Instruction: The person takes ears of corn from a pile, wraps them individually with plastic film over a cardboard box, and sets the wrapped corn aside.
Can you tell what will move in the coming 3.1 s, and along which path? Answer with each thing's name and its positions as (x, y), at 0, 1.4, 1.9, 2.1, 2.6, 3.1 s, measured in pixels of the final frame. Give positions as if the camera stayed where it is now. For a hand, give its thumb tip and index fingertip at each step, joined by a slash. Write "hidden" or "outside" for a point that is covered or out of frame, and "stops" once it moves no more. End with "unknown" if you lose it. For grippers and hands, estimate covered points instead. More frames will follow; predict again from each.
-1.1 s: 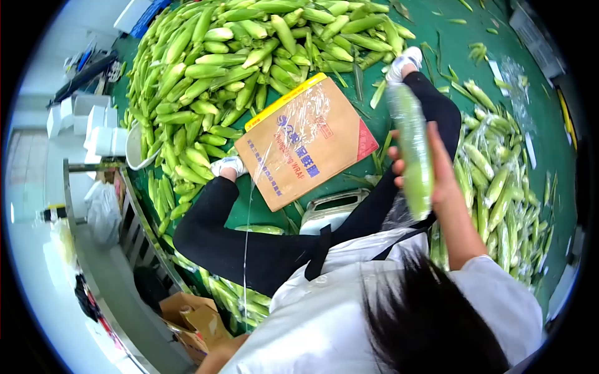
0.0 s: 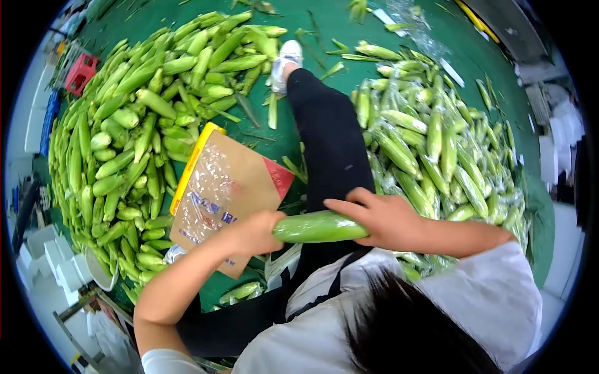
pale green ear of corn: hidden (188, 198) (198, 204) (199, 212) (226, 227) (192, 198)
clear plastic film sheet: (206, 192) (206, 192) (201, 202) (201, 208) (212, 207) (186, 199)
left hand: (281, 242)/(288, 226) (195, 211)/(178, 199) (203, 218)/(194, 202) (219, 241)/(212, 229) (216, 243)/(216, 237) (146, 209)/(145, 203)
right hand: (359, 237)/(334, 201) (207, 168)/(212, 153) (204, 193)/(204, 188) (210, 208)/(196, 195) (240, 220)/(219, 217) (194, 216)/(180, 204)

